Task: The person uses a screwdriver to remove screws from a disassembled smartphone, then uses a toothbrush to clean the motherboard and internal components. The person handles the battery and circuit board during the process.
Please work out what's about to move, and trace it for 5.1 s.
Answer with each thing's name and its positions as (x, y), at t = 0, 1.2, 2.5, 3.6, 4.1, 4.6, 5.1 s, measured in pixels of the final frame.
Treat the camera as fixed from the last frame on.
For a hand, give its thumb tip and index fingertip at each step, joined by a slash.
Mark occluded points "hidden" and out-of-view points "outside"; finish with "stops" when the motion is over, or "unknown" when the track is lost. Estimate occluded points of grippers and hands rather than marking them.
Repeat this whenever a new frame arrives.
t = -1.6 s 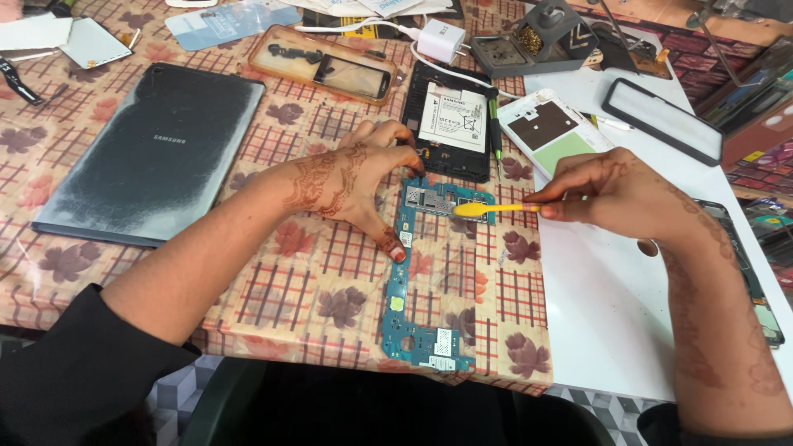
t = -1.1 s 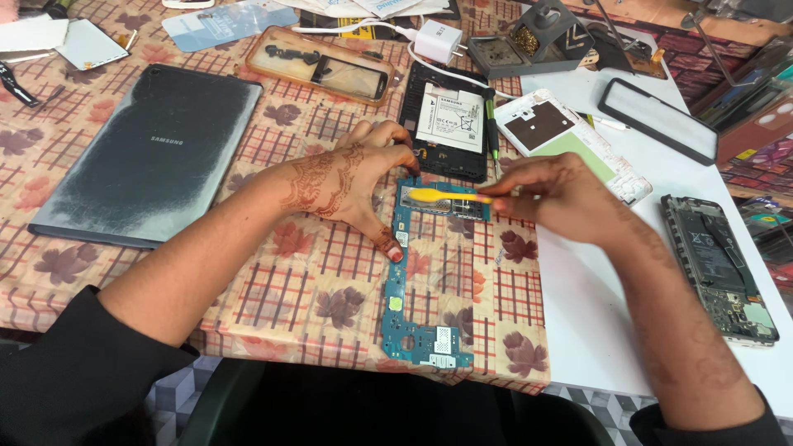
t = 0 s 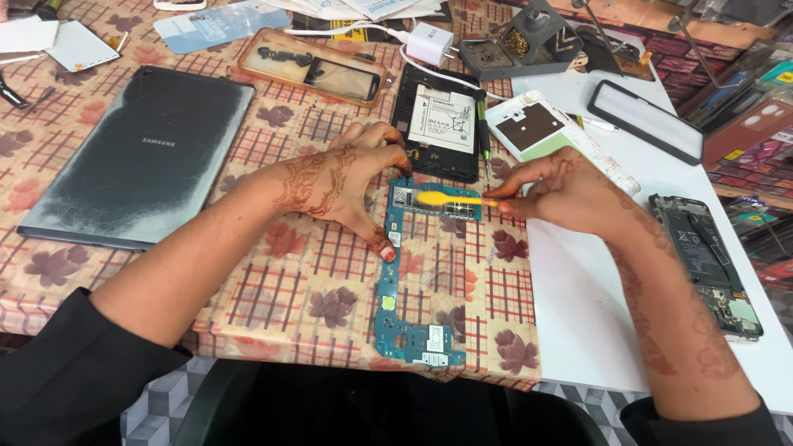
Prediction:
yellow and purple toothbrush: (476, 201) (474, 179) (511, 184) (514, 219) (494, 186) (529, 195) (503, 185)
right hand: (503, 210)/(493, 201) (491, 192)/(483, 176) (534, 194)/(526, 183) (540, 224)/(533, 216) (520, 197)/(510, 182) (553, 204)/(545, 193) (527, 196)/(517, 183)

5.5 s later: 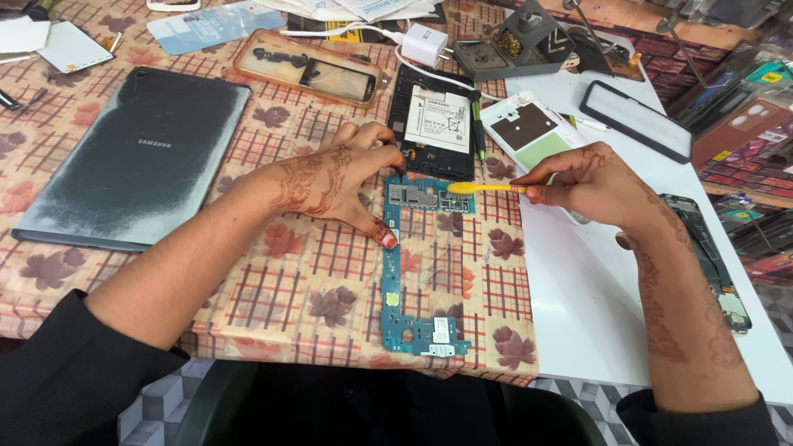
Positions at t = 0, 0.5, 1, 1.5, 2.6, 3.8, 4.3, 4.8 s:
yellow and purple toothbrush: (508, 188) (471, 226) (449, 261) (446, 266) (446, 280) (516, 305) (483, 309) (526, 128)
blue C-shaped circuit board: (392, 268) (392, 268) (392, 268) (392, 268) (392, 268) (392, 268) (392, 268) (378, 277)
left hand: (379, 252)/(393, 171) (385, 216)/(396, 169) (388, 213)/(396, 167) (389, 206)/(395, 166) (390, 277)/(422, 187) (388, 276)/(422, 185) (392, 276)/(425, 187) (388, 271)/(408, 218)
right hand: (534, 198)/(521, 187) (493, 236)/(478, 221) (471, 267)/(458, 254) (468, 272)/(451, 261) (473, 283)/(448, 266) (537, 301)/(514, 294) (509, 308)/(484, 299) (517, 167)/(510, 155)

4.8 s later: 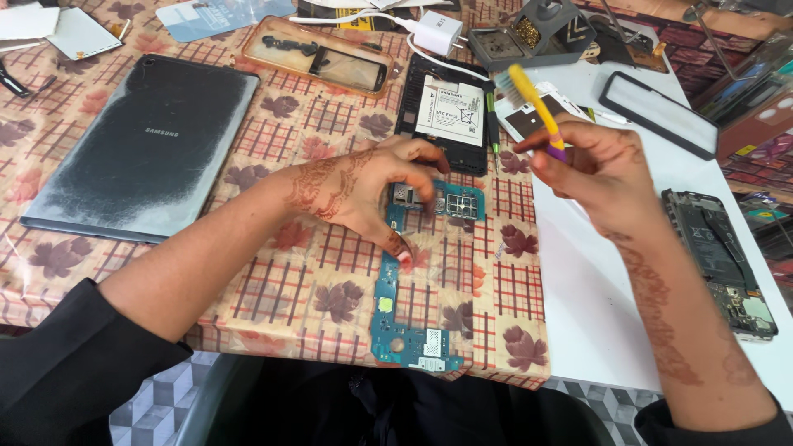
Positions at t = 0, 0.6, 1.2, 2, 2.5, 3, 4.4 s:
yellow and purple toothbrush: (546, 121) (483, 135) (465, 148) (461, 229) (504, 125) (495, 134) (486, 142)
blue C-shaped circuit board: (389, 273) (386, 289) (232, 124) (269, 181) (278, 200) stops
black device chassis with white Samsung battery: (446, 115) (451, 115) (450, 112) (456, 197) (457, 202) stops
left hand: (398, 266)/(419, 212) (406, 232)/(413, 174) (295, 28)/(257, 3) (315, 128)/(294, 90) (416, 216)/(420, 128) (410, 224)/(422, 130) (410, 217)/(419, 140)
right hand: (535, 162)/(528, 149) (487, 163)/(477, 138) (480, 173)/(467, 139) (478, 243)/(468, 236) (515, 161)/(510, 158) (505, 165)/(502, 157) (501, 167)/(496, 163)

